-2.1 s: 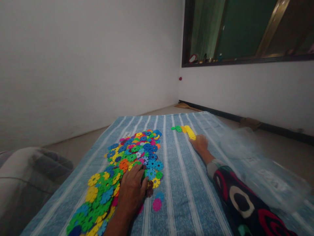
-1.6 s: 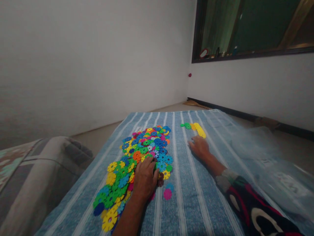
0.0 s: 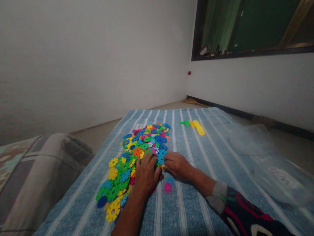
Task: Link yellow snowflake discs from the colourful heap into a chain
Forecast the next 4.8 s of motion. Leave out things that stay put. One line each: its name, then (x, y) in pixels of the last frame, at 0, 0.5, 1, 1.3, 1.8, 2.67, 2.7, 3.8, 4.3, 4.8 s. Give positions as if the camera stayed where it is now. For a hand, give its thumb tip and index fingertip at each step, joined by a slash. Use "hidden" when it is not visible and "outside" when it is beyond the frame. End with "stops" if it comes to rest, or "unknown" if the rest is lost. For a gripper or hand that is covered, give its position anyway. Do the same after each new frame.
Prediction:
yellow snowflake disc: (177, 149) (185, 135) (198, 129) (201, 131) (201, 133) stops
left hand: (159, 165)/(158, 159) (157, 164)/(157, 158) (156, 164)/(156, 158) (156, 164)/(157, 158) (157, 166)/(158, 159) (156, 165)/(157, 166) (157, 165)/(157, 167) stops
right hand: (163, 168)/(166, 170) (187, 131)/(186, 135) (199, 127)/(199, 131) (203, 129)/(203, 134) (202, 131)/(203, 131) (167, 157)/(166, 158) (166, 157)/(166, 158) (153, 149)/(153, 152) (152, 155)/(152, 154) (153, 156)/(150, 155)

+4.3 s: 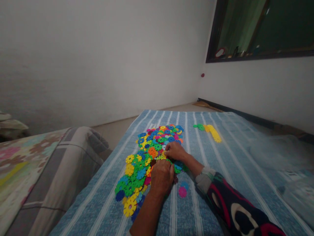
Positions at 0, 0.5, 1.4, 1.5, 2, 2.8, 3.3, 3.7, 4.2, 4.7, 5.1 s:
small yellow snowflake disc: (164, 153) (164, 154) (201, 132) (205, 126) (204, 126) hidden hidden hidden hidden hidden hidden
small yellow snowflake disc: hidden hidden hidden hidden hidden hidden hidden hidden (157, 155) (185, 140) (209, 126)
right hand: (166, 154)/(165, 153) (166, 155)/(164, 154) (202, 131)/(202, 132) (207, 129)/(206, 129) (208, 130)/(206, 128) (206, 130)/(205, 130) (173, 149)/(170, 149) (156, 156)/(156, 155) (158, 157)/(159, 154) (187, 141)/(187, 141) (211, 128)/(209, 129)

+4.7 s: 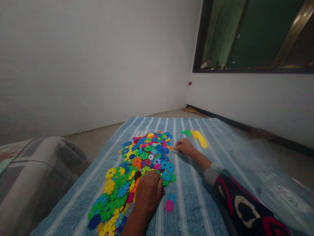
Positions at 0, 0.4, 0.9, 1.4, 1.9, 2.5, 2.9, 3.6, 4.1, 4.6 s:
small yellow snowflake disc: (174, 149) (197, 133) (196, 134) (194, 135) hidden hidden hidden hidden hidden hidden
left hand: (160, 178)/(160, 184) (160, 178)/(160, 185) (161, 177)/(160, 184) (160, 178)/(159, 184) (161, 178)/(160, 185) (161, 179)/(160, 183) (162, 178)/(163, 177) (172, 185)/(170, 178) (115, 184)/(118, 178) unknown
right hand: (176, 149)/(176, 150) (199, 135)/(197, 136) (199, 136)/(196, 136) (196, 138)/(193, 136) (186, 145)/(183, 144) (192, 173)/(190, 175) (197, 170)/(195, 172) (200, 174)/(197, 174) stops

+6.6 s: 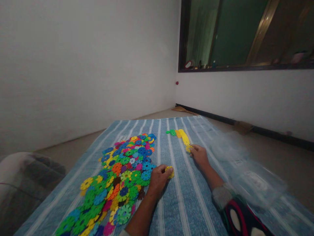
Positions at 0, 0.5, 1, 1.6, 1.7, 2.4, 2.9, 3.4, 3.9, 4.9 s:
yellow snowflake disc: (189, 149) (186, 142) (186, 142) (187, 142) (187, 142) hidden hidden hidden hidden hidden
yellow snowflake disc: hidden (170, 172) (170, 172) (170, 168) (174, 159) (187, 143) (186, 143) hidden hidden hidden
yellow snowflake disc: hidden (171, 176) (171, 175) (170, 173) (171, 173) (171, 174) (181, 159) (187, 144) (186, 145) (186, 142)
right hand: (190, 148)/(188, 146) (189, 143)/(187, 140) (188, 145)/(187, 141) (173, 167)/(169, 168) (179, 158)/(175, 157) (191, 144)/(188, 141) (194, 148)/(190, 144) (193, 147)/(189, 145) (191, 145)/(188, 139) (188, 144)/(185, 137)

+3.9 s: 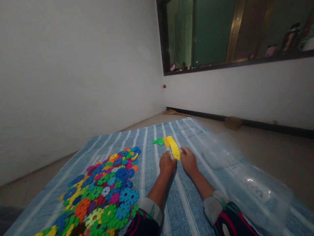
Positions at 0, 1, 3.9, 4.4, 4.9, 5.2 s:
left hand: (174, 159)/(171, 154) (176, 155)/(175, 154) (174, 161)/(175, 156) (120, 218)/(124, 209) outside outside
right hand: (182, 155)/(179, 149) (179, 154)/(174, 146) (185, 152)/(184, 148) (164, 211)/(161, 207) (162, 223)/(160, 222) (163, 219)/(162, 221)

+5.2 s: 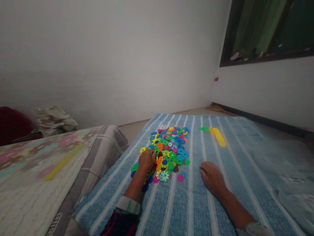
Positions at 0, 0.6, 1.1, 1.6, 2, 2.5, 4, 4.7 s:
yellow snowflake disc: hidden (184, 157) (198, 163) (199, 164) (221, 148) (222, 139) (223, 143) (223, 143)
left hand: (154, 153)/(155, 156) (182, 156)/(182, 163) (195, 164)/(195, 171) (196, 164)/(197, 171) (195, 167)/(197, 169) (194, 169)/(194, 174) (169, 155)/(170, 153) (172, 157)/(173, 156)
right hand: (202, 169)/(200, 170) (199, 166)/(196, 164) (199, 165)/(198, 165) (201, 167)/(199, 168) (224, 151)/(222, 152) (227, 142)/(223, 142) (205, 171)/(201, 170) (205, 171)/(201, 171)

